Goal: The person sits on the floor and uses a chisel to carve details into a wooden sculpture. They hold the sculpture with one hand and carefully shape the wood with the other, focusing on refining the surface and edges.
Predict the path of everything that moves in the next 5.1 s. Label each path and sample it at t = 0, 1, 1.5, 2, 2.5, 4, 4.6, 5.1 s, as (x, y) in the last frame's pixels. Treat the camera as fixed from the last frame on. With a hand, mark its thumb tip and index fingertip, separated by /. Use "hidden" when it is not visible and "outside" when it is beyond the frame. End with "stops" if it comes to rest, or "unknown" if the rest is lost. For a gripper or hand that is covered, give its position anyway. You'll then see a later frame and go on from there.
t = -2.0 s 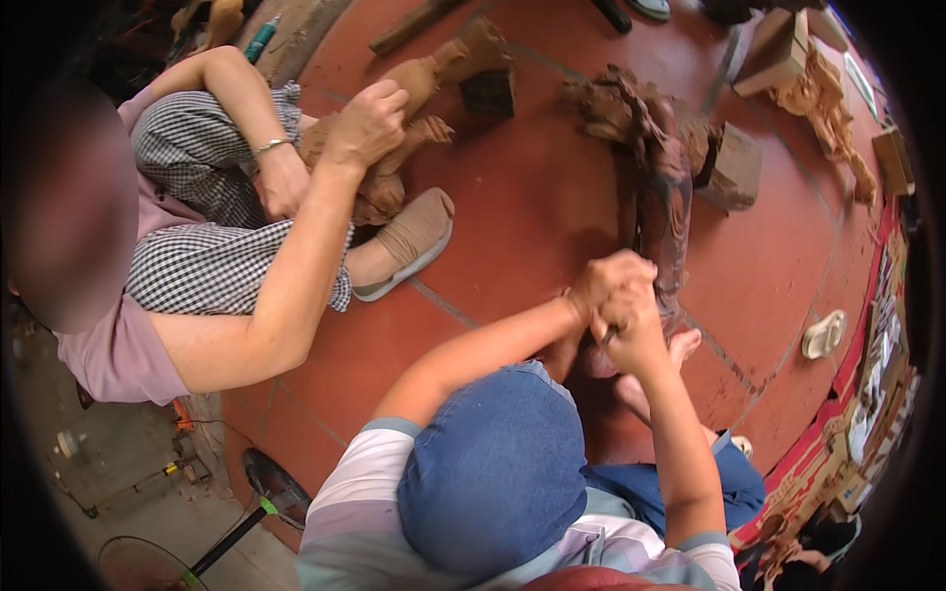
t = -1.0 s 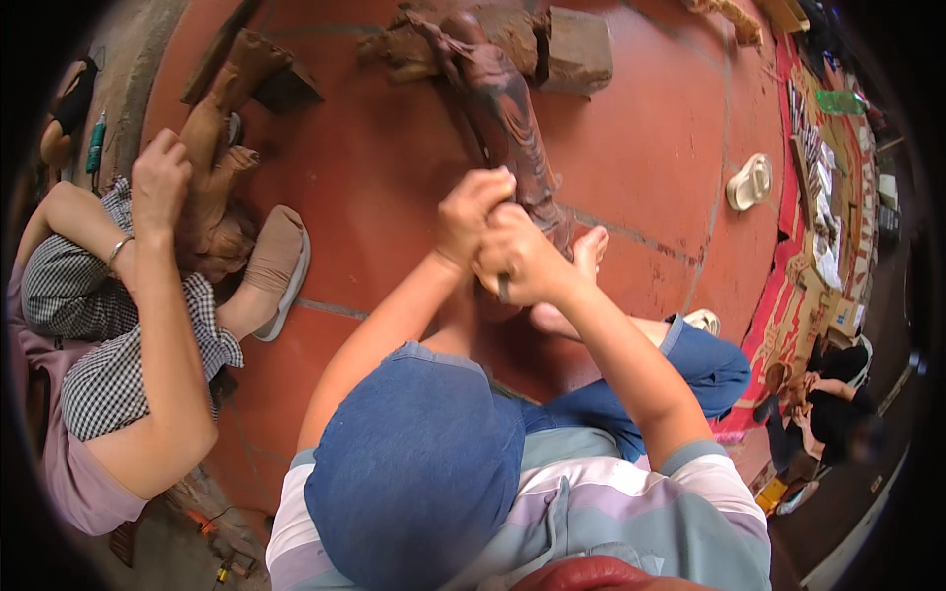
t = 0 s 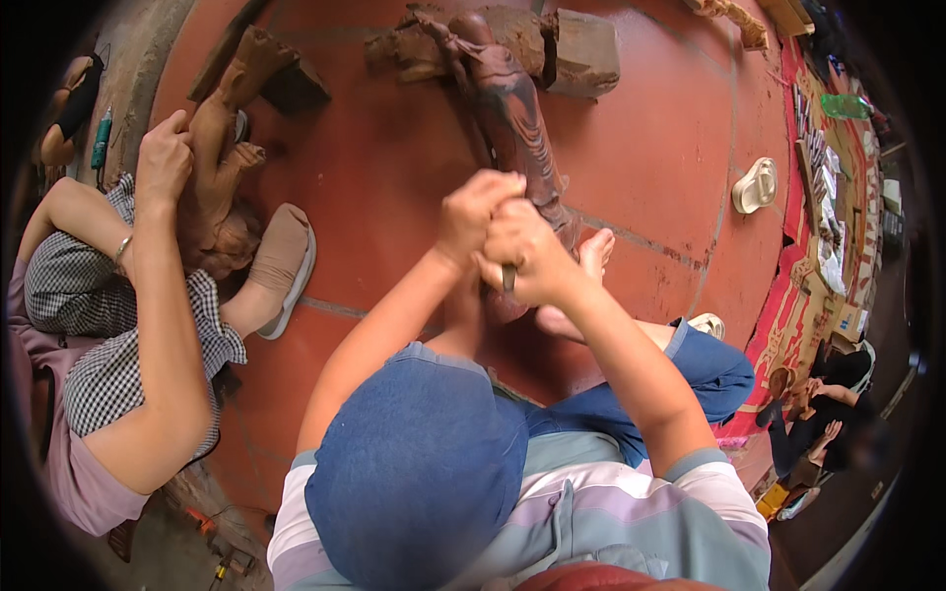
dark reddish-brown wooden statue: (517, 145) (517, 145) (520, 151) (522, 152) (519, 143) (519, 163) (508, 164) (510, 169)
flat metal chisel: (508, 266) (620, 287) (581, 255) (633, 248) (618, 237) (580, 249) (582, 223) (582, 227)
left hand: (518, 208)/(523, 186) (552, 272)/(557, 244) (518, 289)/(499, 224) (516, 220)/(490, 194) (523, 219)/(503, 197) (528, 272)/(498, 203) (522, 269)/(488, 206) (525, 268)/(480, 207)
right hand: (484, 268)/(502, 271) (577, 271)/(579, 272) (554, 229)/(566, 225) (620, 235)/(625, 238) (621, 233)/(613, 232) (555, 224)/(566, 225) (551, 205)/(562, 207) (551, 200)/(557, 197)

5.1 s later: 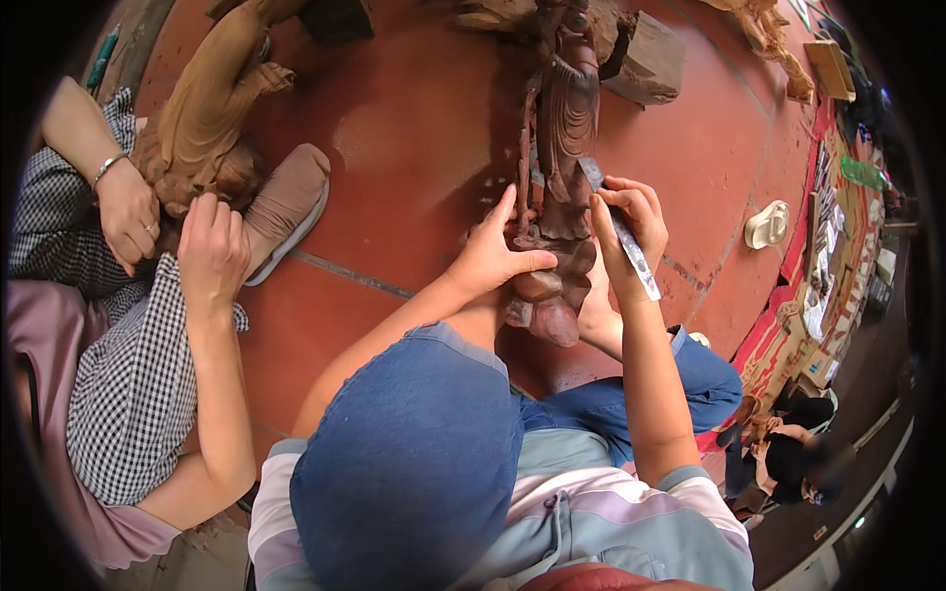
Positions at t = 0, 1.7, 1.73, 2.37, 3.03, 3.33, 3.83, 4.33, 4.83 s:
flat metal chisel: (621, 230) (649, 184) (649, 181) (653, 138) (638, 135) (623, 150) (635, 114) (616, 157) (635, 116)
left hand: (551, 259)/(509, 184) (557, 261)/(512, 184) (556, 261)/(511, 184) (554, 276)/(510, 191) (538, 301)/(495, 192) stops
right hand: (595, 196)/(602, 195) (611, 180)/(606, 171) (609, 182)/(607, 173) (612, 161)/(610, 150) (588, 166)/(595, 162) (586, 169)/(594, 164) (584, 148)/(588, 135) (585, 174)/(589, 165) (586, 146)/(593, 138)

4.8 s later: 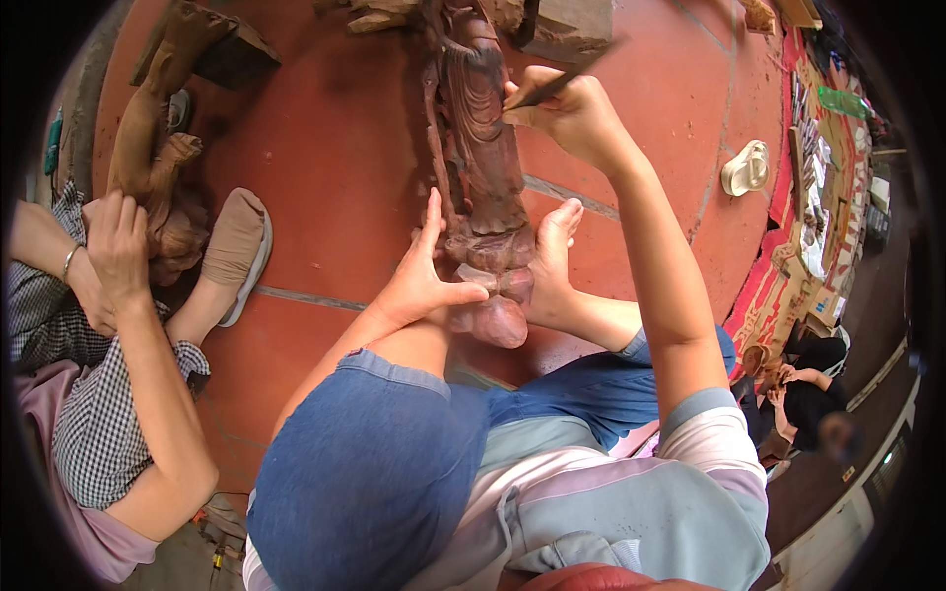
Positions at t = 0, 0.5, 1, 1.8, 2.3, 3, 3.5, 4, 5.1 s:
dark reddish-brown wooden statue: (479, 148) (479, 160) (491, 167) (487, 167) (467, 174) (490, 158) (495, 162) stops
flat metal chisel: (559, 81) (487, 103) (462, 114) (475, 115) (428, 96) (498, 87) (445, 107) (434, 117) (419, 126)
left hand: (484, 298)/(428, 192) (487, 298)/(433, 190) (494, 295)/(438, 187) (498, 294)/(440, 183) (436, 183)/(444, 170) (488, 247)/(447, 180) (484, 247)/(455, 194) stops
right hand: (508, 127)/(515, 116) (484, 164)/(488, 148) (485, 167)/(485, 147) (487, 162)/(485, 145) (434, 124)/(429, 100) (489, 151)/(479, 135) (484, 163)/(464, 147) (480, 160)/(457, 153) (467, 162)/(450, 157)

